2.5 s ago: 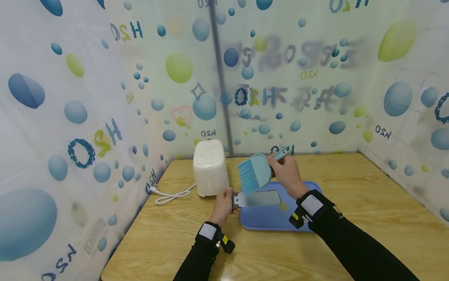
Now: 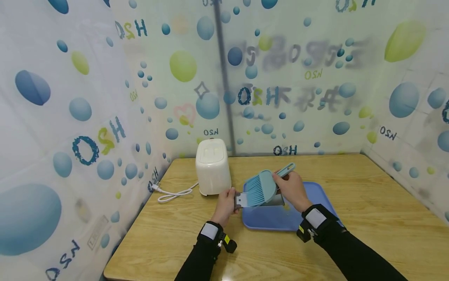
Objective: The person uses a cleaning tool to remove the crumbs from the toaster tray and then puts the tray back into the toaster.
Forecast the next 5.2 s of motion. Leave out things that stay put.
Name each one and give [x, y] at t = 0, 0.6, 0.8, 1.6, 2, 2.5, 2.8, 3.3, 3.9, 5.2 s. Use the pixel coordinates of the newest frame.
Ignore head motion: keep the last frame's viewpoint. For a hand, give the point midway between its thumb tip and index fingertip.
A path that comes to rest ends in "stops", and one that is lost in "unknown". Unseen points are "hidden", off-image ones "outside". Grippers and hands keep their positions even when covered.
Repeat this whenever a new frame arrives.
light blue hand brush: [266, 186] [272, 185] [275, 184] [282, 184] [285, 184] [289, 183] [292, 184] [296, 181] [284, 163] [256, 185]
right hand: [278, 175] [285, 173] [287, 172] [295, 171] [298, 171] [302, 170] [305, 170] [311, 167] [299, 152] [268, 174]

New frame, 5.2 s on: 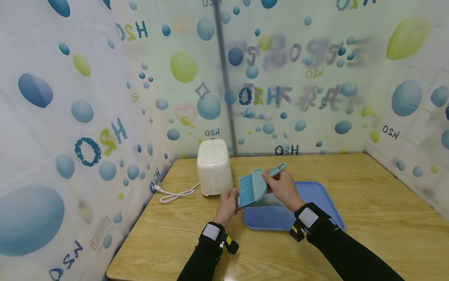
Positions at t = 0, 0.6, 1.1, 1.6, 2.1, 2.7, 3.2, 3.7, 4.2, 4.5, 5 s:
light blue hand brush: [257, 185] [261, 186] [264, 187] [268, 187] [273, 187] [281, 186] [286, 186] [295, 185] [303, 181] [294, 170] [265, 168]
metal toaster crumb tray: [262, 201] [267, 202] [269, 203] [247, 201] [250, 201] [255, 201] [257, 201] stops
right hand: [269, 174] [273, 176] [276, 176] [280, 176] [286, 176] [294, 174] [299, 175] [309, 172] [317, 168] [308, 157] [277, 156]

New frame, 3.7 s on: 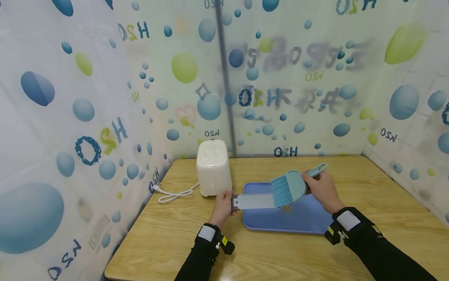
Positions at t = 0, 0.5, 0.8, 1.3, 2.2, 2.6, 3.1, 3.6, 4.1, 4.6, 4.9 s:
light blue hand brush: [294, 186] [301, 182] [293, 171] [265, 169] [255, 188] [258, 188] [263, 189] [267, 189] [273, 188] [279, 188] [283, 189]
metal toaster crumb tray: [256, 201] [256, 201] [257, 201] [259, 201] [261, 203] [265, 204] [267, 204] [245, 203] [250, 202] [254, 202] [256, 203]
right hand: [308, 173] [316, 169] [307, 159] [276, 158] [266, 178] [270, 178] [274, 179] [279, 178] [286, 176] [292, 176] [297, 177]

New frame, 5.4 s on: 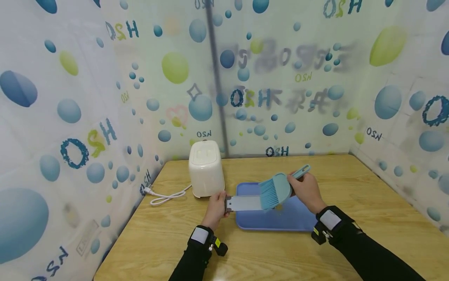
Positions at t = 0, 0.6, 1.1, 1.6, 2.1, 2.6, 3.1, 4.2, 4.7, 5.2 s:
light blue hand brush: [281, 188] [288, 187] [300, 180] [321, 170] [341, 175] [347, 193] [348, 195] hidden [344, 204] [344, 204]
metal toaster crumb tray: [250, 203] [248, 203] [247, 203] [247, 202] [245, 202] [247, 202] [246, 199] [248, 197] [252, 187] [254, 180]
left hand: [233, 194] [232, 194] [231, 195] [230, 194] [229, 193] [230, 195] [228, 193] [232, 193] [236, 185] [238, 181]
right hand: [293, 175] [301, 173] [315, 168] [336, 159] [356, 169] [363, 181] [367, 197] unknown

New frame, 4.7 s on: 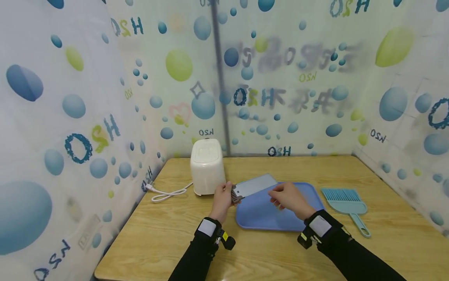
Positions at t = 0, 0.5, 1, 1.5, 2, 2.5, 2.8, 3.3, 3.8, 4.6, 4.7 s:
metal toaster crumb tray: [254, 187] [255, 179] [252, 177] [242, 176] [223, 195] [214, 209] [211, 213] [209, 210] [210, 206] [211, 202] [211, 202]
left hand: [238, 184] [240, 180] [239, 181] [238, 187] [223, 211] [214, 226] [210, 231] [209, 226] [209, 219] [210, 210] [209, 209]
right hand: [274, 195] [250, 195] [251, 192] [250, 190] [236, 209] [227, 223] [225, 228] [223, 223] [224, 216] [224, 210] [223, 210]

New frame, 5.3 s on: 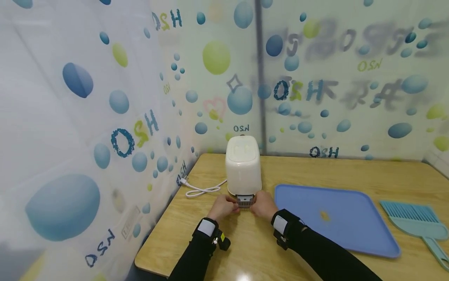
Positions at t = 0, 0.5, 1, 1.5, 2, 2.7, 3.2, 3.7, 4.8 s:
left hand: [243, 205] [241, 200] [234, 175] [242, 180] [241, 183] [237, 181] [241, 186] stops
right hand: [259, 209] [260, 204] [262, 184] [257, 169] [257, 171] [265, 174] [261, 190] stops

